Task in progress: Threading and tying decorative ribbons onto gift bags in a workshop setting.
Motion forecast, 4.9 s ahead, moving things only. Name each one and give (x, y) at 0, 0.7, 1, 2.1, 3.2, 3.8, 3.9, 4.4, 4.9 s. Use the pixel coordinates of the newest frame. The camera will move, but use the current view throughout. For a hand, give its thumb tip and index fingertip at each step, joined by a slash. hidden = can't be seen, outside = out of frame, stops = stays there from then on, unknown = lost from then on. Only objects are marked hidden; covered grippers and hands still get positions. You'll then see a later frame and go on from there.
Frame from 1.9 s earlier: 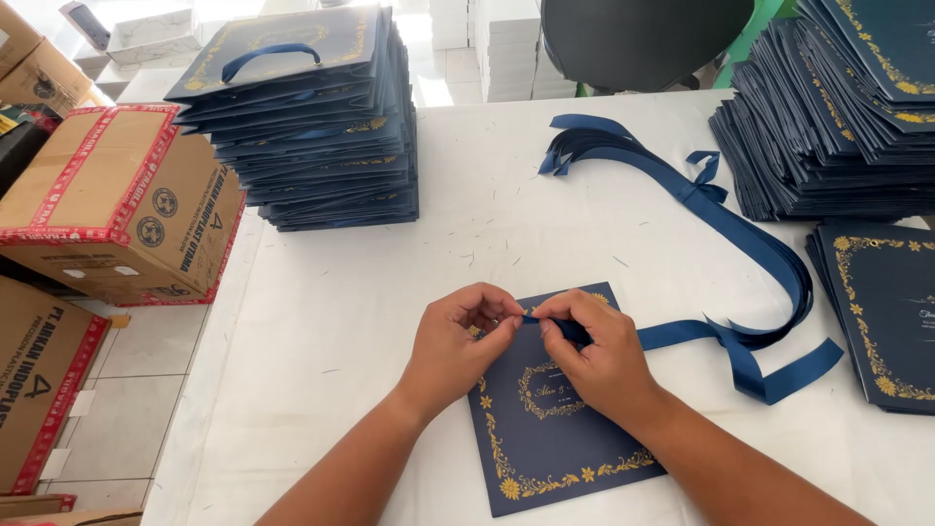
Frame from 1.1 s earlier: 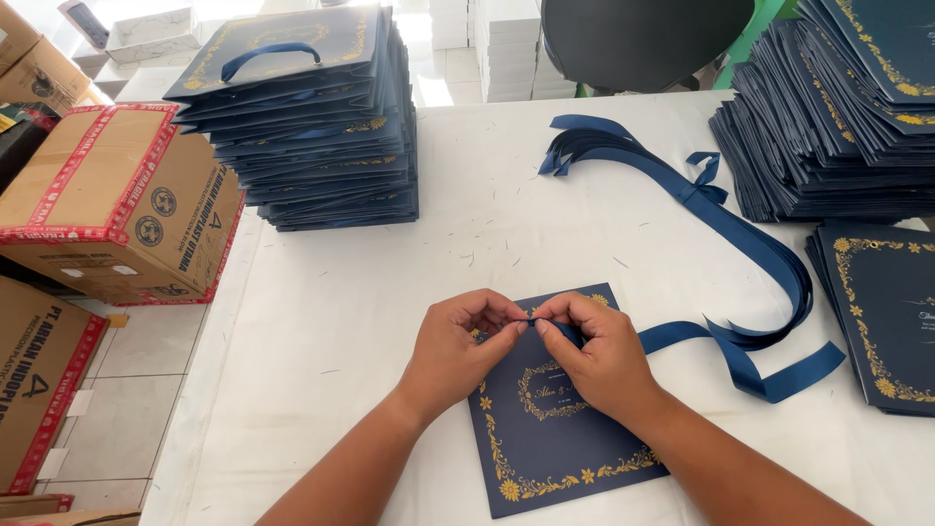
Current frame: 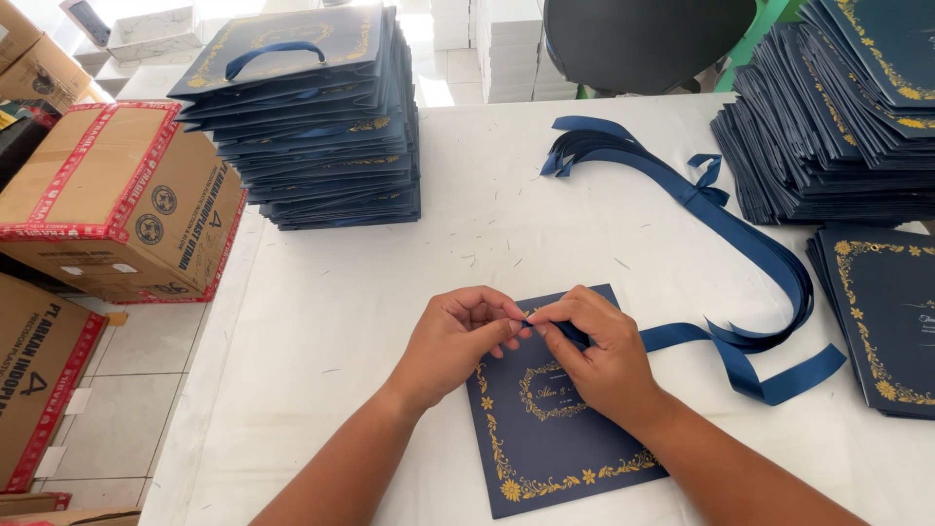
navy gift bag with gold floral border: (560, 399) (560, 399) (560, 399) (562, 414) (559, 440) (561, 441) (560, 441) (559, 436) (565, 452)
single blue satin ribbon: (690, 332) (688, 326) (691, 324) (710, 317) (697, 325) (696, 326) (696, 326) (696, 326) (670, 352)
left hand: (519, 327)/(526, 320) (512, 338)/(522, 335) (508, 324)/(517, 321) (527, 355)/(522, 306) (529, 353)/(516, 344) (531, 355)/(517, 347) (532, 355)/(517, 347) (527, 344)/(517, 337) (462, 295)/(464, 288)
right hand: (540, 320)/(531, 320) (533, 336)/(526, 340) (537, 331)/(533, 337) (566, 307)/(568, 313) (539, 337)/(551, 349) (541, 337)/(554, 349) (541, 337)/(554, 349) (534, 339)/(541, 344) (535, 341)/(533, 315)

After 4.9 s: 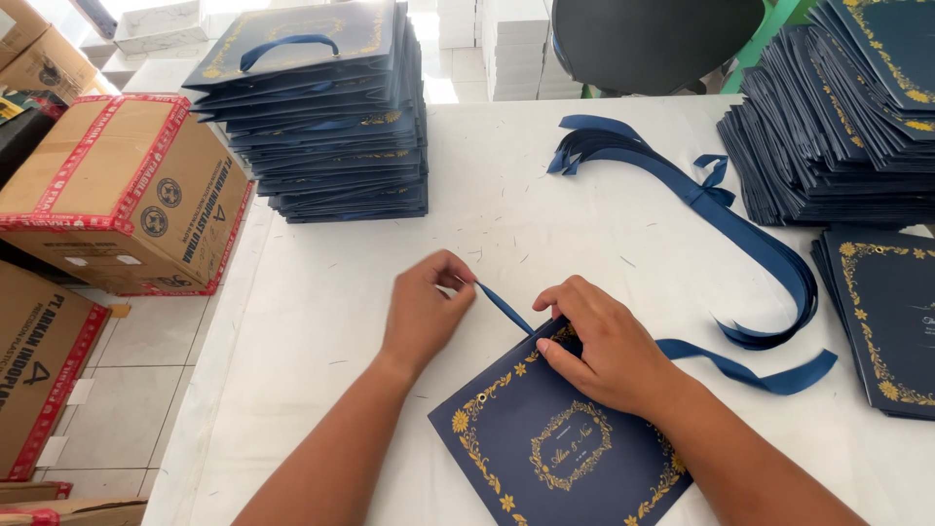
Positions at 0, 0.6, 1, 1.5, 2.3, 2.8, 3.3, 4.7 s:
single blue satin ribbon: (675, 349) (588, 342) (577, 352) (576, 339) (471, 319) (461, 284) (499, 348) (560, 329)
left hand: (468, 290)/(470, 283) (539, 351)/(551, 312) (505, 335)/(510, 343) (498, 311)/(507, 274) (302, 234)/(367, 277) (365, 236)/(361, 199) (539, 347)/(585, 330) (527, 318)/(532, 313)
right hand: (541, 336)/(539, 311) (604, 352)/(608, 342) (561, 401)/(567, 347) (614, 337)/(607, 333) (602, 295)/(585, 292) (569, 345)/(571, 332) (512, 376)/(513, 350) (532, 325)/(531, 300)

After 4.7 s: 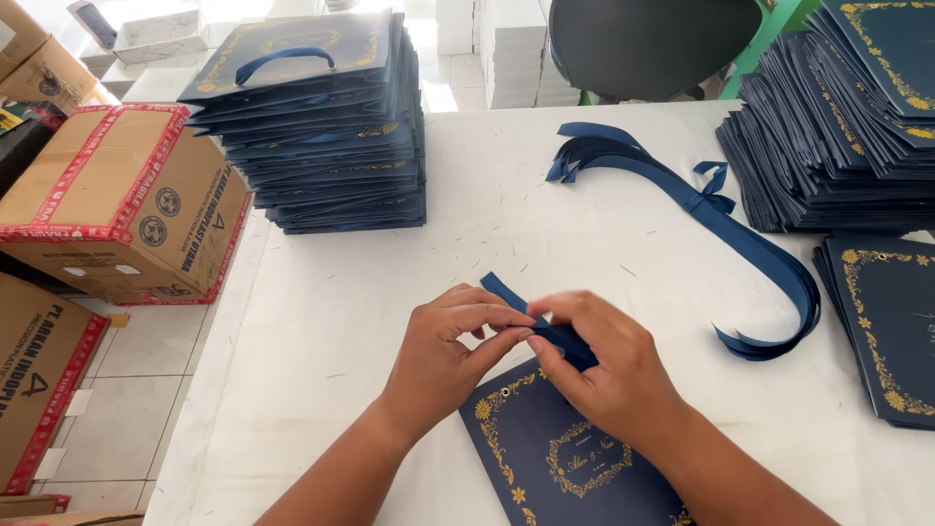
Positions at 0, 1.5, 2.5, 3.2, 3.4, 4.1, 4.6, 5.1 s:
navy gift bag with gold floral border: (587, 457) (587, 457) (587, 457) (587, 457) (587, 457) (583, 454) (586, 447) (594, 421)
single blue satin ribbon: (562, 342) (528, 319) (576, 381) (567, 343) (563, 351) (580, 345) (593, 345) (593, 331)
left hand: (529, 331)/(533, 326) (508, 328)/(524, 328) (514, 324)/(529, 321) (527, 326)/(531, 323) (521, 323)/(523, 325) (504, 374)/(502, 383) (494, 359)/(503, 379) (501, 369)/(506, 374)
right hand: (534, 338)/(532, 313) (544, 336)/(538, 334) (539, 318)/(532, 332) (541, 326)/(542, 335) (538, 324)/(535, 335) (535, 391)/(545, 399) (529, 382)/(543, 390) (522, 373)/(532, 377)

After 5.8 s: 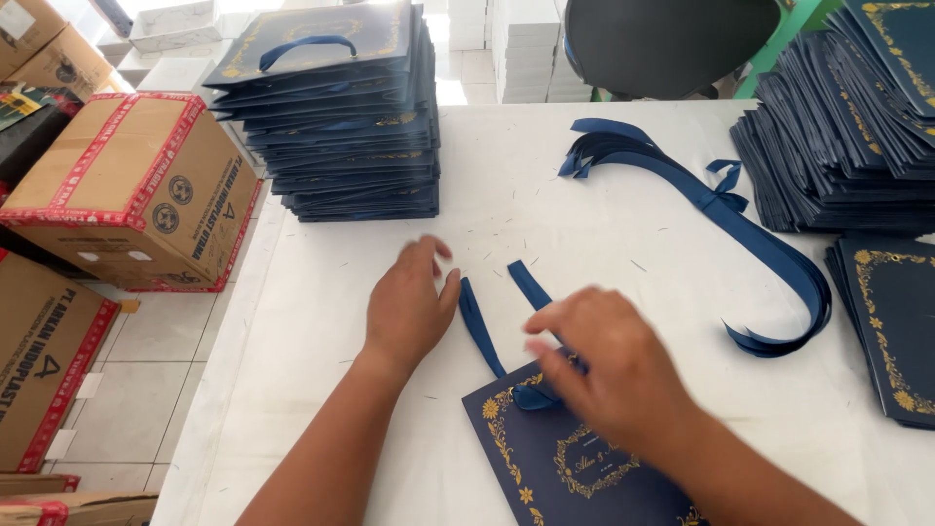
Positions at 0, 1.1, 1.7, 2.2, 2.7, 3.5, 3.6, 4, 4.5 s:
navy gift bag with gold floral border: (596, 457) (560, 447) stops
single blue satin ribbon: (529, 394) (520, 367) (540, 363) (533, 360) (539, 359) (535, 358) (535, 358) (532, 358) (528, 354)
left hand: (455, 272)/(446, 261) (484, 295)/(468, 298) (514, 374)/(513, 374) (507, 373)/(510, 362) (498, 308)/(467, 342) (488, 310)/(471, 327) (491, 309)/(471, 328) (488, 276)/(473, 279) (501, 247)/(491, 246)
right hand: (533, 345)/(527, 331) (553, 356)/(558, 335) (559, 371)/(558, 358) (571, 370)/(565, 362) (569, 285)/(591, 310) (557, 296)/(576, 319) (554, 293)/(575, 318) (549, 272)/(564, 251) (528, 249)/(534, 239)

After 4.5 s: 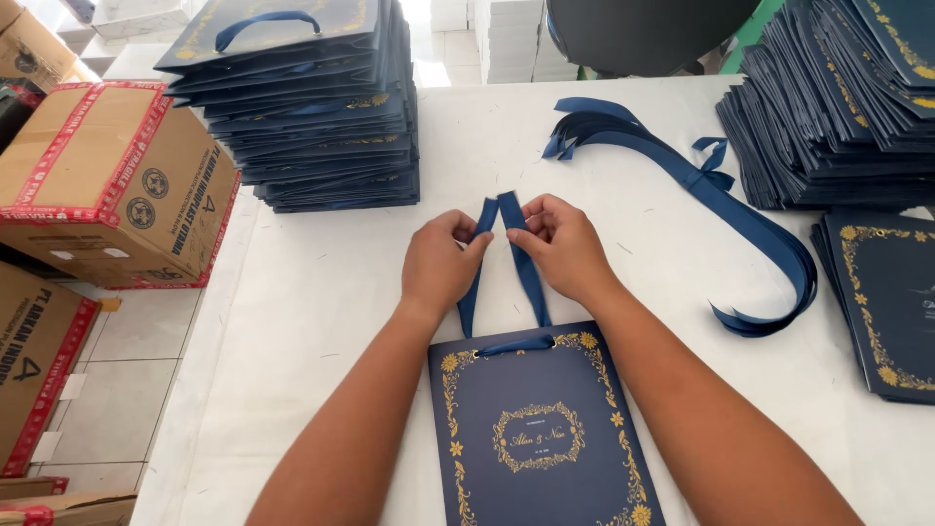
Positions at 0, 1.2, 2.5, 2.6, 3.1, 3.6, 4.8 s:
single blue satin ribbon: (516, 345) (517, 323) (508, 280) stops
left hand: (486, 236)/(476, 235) (480, 230)/(482, 229) (489, 219)/(501, 209) (488, 222)/(500, 208) (500, 233)/(506, 216) (488, 213)/(500, 207) (499, 227)/(507, 214)
right hand: (514, 237)/(520, 226) (507, 225)/(504, 233) (498, 225)/(513, 223) stops

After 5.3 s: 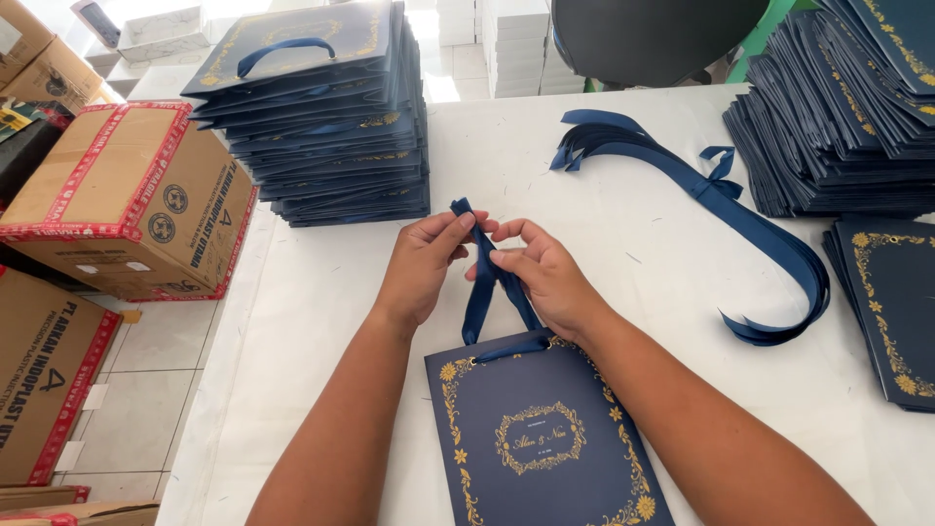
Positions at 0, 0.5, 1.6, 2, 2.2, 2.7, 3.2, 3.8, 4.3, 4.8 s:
navy gift bag with gold floral border: (542, 441) (534, 376) (530, 368) (526, 365) (525, 364) (525, 361) (527, 357) (534, 358) (546, 358) (541, 365)
single blue satin ribbon: (507, 286) (492, 258) (493, 260) (489, 262) (489, 263) (492, 258) (492, 256) (499, 255) (519, 251) (511, 256)
left hand: (475, 215)/(489, 212) (444, 200)/(457, 197) (482, 251)/(479, 201) (480, 269)/(478, 194) (481, 262)/(483, 197) (480, 246)/(494, 202) (486, 249)/(489, 196) (492, 254)/(496, 201) (507, 236)/(502, 186) (508, 232)/(513, 230)
right hand: (488, 247)/(492, 234) (489, 262)/(496, 251) (482, 263)/(493, 273) (499, 251)/(501, 260) (499, 253)/(501, 267) (498, 253)/(498, 265) (506, 246)/(498, 263) (501, 241)/(510, 255) (525, 236)/(526, 232) (516, 241)/(519, 238)

